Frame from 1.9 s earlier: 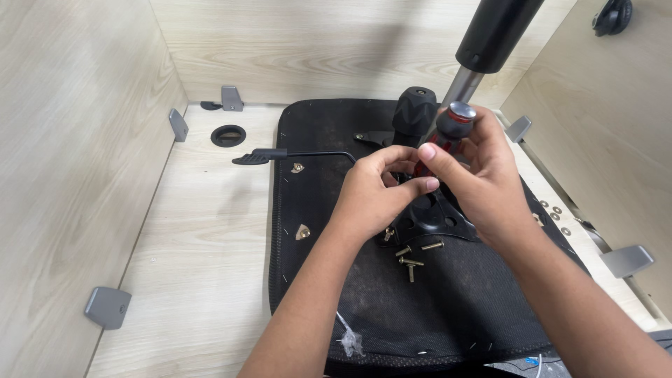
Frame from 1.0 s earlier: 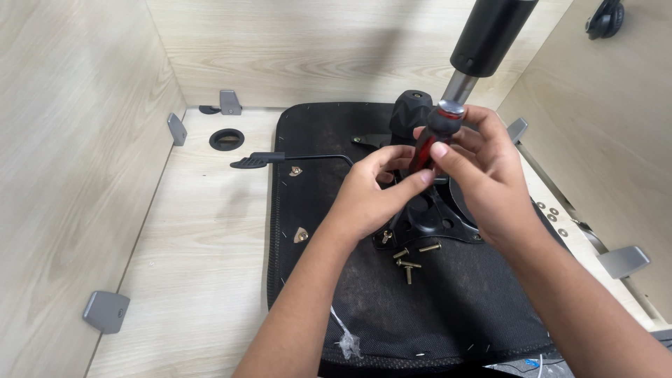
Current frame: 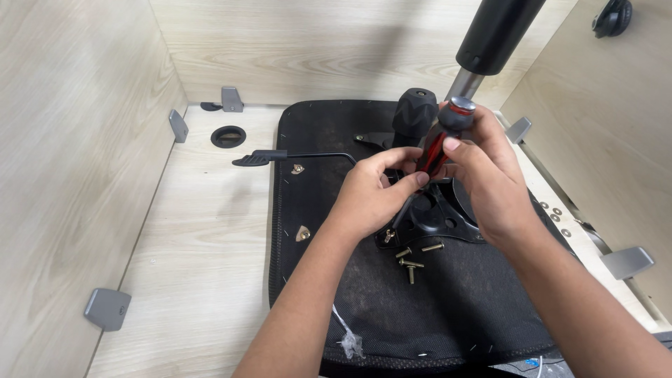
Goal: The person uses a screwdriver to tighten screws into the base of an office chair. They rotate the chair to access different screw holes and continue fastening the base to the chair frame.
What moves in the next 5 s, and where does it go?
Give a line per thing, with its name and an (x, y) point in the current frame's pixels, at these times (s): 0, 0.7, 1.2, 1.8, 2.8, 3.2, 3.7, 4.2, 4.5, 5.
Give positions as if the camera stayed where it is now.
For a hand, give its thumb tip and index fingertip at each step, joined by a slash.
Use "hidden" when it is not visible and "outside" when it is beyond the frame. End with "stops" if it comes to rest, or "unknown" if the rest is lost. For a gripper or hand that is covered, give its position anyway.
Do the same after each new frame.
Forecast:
red and black screwdriver: (433, 155) (425, 154) (429, 155) (461, 149) (460, 149) (461, 149) (452, 155) stops
brass screw: (388, 235) (388, 235) (388, 235) (387, 233) (389, 227) (393, 227) (399, 228) (401, 229) (402, 232) (404, 233)
left hand: (423, 181)/(421, 155) (419, 176)/(415, 153) (417, 182)/(416, 153) (382, 246)/(385, 225) (396, 235)/(387, 231) (394, 236)/(393, 232) (399, 234)/(395, 232) (400, 236)/(393, 232) (386, 237)/(395, 230) (380, 230)/(392, 231)
right hand: (451, 142)/(444, 107) (432, 151)/(435, 107) (437, 144)/(447, 109) (493, 129)/(499, 98) (493, 128)/(500, 106) (492, 126)/(497, 101) (473, 138)/(473, 105) (448, 156)/(468, 97) (460, 148)/(468, 96) (450, 147)/(458, 95)

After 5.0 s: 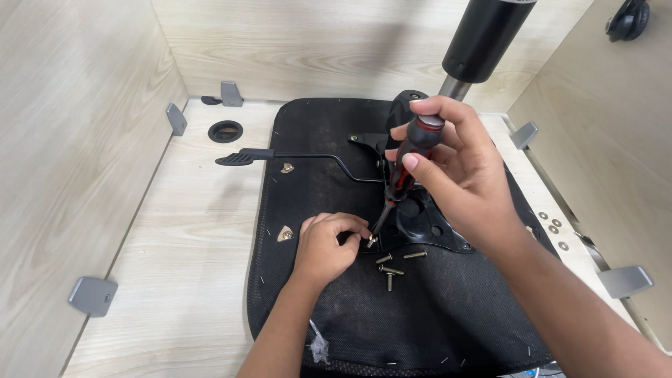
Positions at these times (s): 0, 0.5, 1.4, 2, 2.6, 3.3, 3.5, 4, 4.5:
red and black screwdriver: (405, 172) (406, 170) (411, 167) (415, 163) (420, 167) (446, 163) (450, 164) (461, 162) (465, 170)
brass screw: (371, 240) (371, 240) (371, 240) (371, 240) (371, 240) (372, 236) (374, 239) (391, 235) (408, 260)
left hand: (354, 235)/(367, 237) (365, 202)/(373, 190) (429, 186)/(404, 153) (414, 185)/(407, 161) (406, 188)/(403, 163) (368, 240)/(370, 226) (372, 240)/(374, 236) (393, 242)/(385, 244) (410, 266)/(409, 257)
right hand: (406, 160)/(415, 108) (409, 161)/(433, 103) (407, 154)/(433, 99) (407, 154)/(437, 106) (410, 165)/(429, 108) (455, 141)/(485, 105) (462, 141)/(492, 107) (478, 139)/(510, 107) (484, 146)/(513, 115)

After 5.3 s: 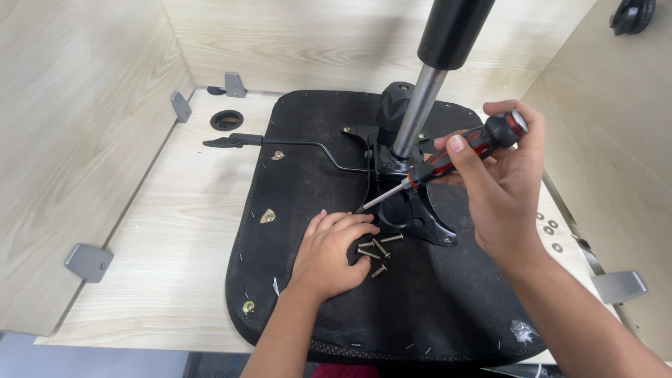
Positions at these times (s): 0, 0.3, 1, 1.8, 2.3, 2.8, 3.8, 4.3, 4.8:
red and black screwdriver: (439, 165) (428, 158) (411, 130) (398, 137) (423, 141) (493, 153) (599, 176) (617, 165) (636, 152)
black office chair: (388, 212) (384, 211) (384, 202) (357, 190) (364, 191) (390, 200) (425, 210) (434, 209) (424, 206)
left hand: (367, 259)/(374, 233) (358, 260)/(361, 216) (291, 201)/(272, 171) (299, 156)/(293, 131) (306, 177)/(308, 162) (369, 201)/(361, 178) (442, 231)/(413, 188) (459, 222)/(413, 180) (456, 211)/(417, 183)
right hand: (457, 141)/(488, 110) (441, 136)/(473, 106) (419, 119)/(455, 102) (408, 126)/(441, 106) (438, 129)/(478, 112) (525, 137)/(563, 124) (647, 160)/outside (667, 149)/outside outside

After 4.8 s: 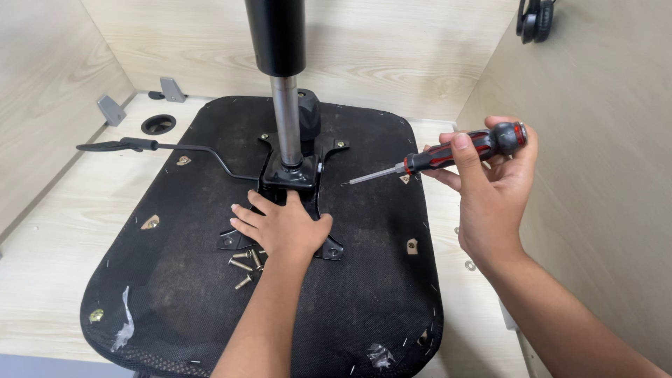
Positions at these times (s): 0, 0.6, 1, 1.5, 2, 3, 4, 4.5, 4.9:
red and black screwdriver: (436, 159) (438, 149) (441, 139) (443, 113) (429, 86) (400, 103) (381, 94) (379, 85) (376, 77)
black office chair: (286, 218) (298, 223) (294, 221) (292, 215) stops
left hand: (327, 221)/(293, 194) (340, 227)/(312, 205) (334, 231)/(306, 204) (353, 223)/(323, 220) (381, 185)/(373, 165) (372, 221)/(369, 187) (372, 223)/(372, 193) (374, 219)/(370, 188) (382, 172)/(373, 157)
right hand: (465, 139)/(490, 123) (465, 129)/(486, 114) (464, 120)/(487, 101) (454, 95)/(475, 80) (433, 69)/(452, 51) (398, 96)/(414, 77) (375, 92)/(386, 68) (374, 85)/(383, 45) (368, 67)/(376, 46)

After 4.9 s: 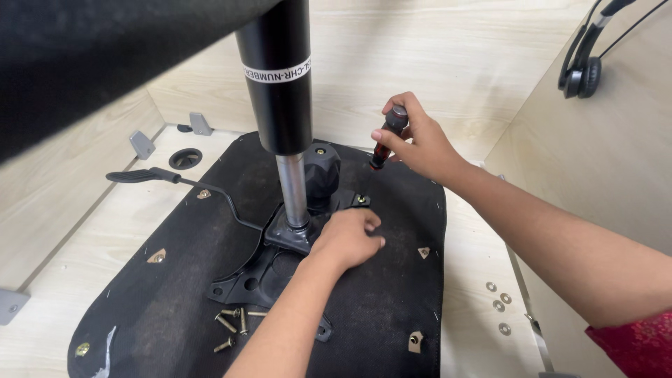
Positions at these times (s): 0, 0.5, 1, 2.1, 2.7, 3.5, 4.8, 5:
red and black screwdriver: (385, 145) (383, 142) (378, 146) (372, 144) stops
left hand: (382, 242)/(376, 222) (382, 157)/(376, 126) (385, 151)/(378, 129) (376, 161)/(371, 141) (374, 162)/(365, 129) (372, 158)/(369, 138) (370, 150)/(368, 137) (373, 156)/(371, 141)
right hand: (377, 135)/(389, 114) (379, 140)/(379, 110) (368, 134)/(375, 118) (369, 133)/(365, 103) (368, 130)/(364, 106) (371, 129)/(368, 106) (372, 129)/(374, 110) (369, 130)/(378, 104)

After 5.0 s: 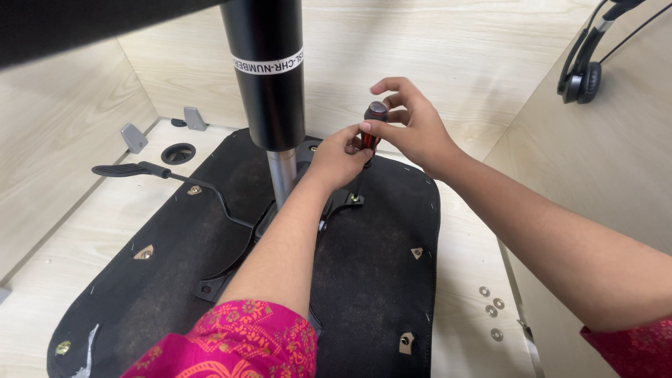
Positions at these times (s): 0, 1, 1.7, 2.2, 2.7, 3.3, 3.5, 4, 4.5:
left hand: (370, 153)/(368, 137) (379, 158)/(372, 145) (378, 158)/(366, 141) (370, 156)/(367, 138) (370, 155)/(371, 138) (370, 153)/(368, 135) (373, 160)/(367, 146) (369, 159)/(368, 143) (377, 165)/(367, 142)
right hand: (366, 126)/(376, 99) (356, 140)/(363, 121) (357, 140)/(359, 110) (354, 142)/(366, 122) (360, 141)/(366, 117) (361, 138)/(363, 119) (351, 144)/(360, 128) (353, 145)/(363, 125) (354, 146)/(369, 120)

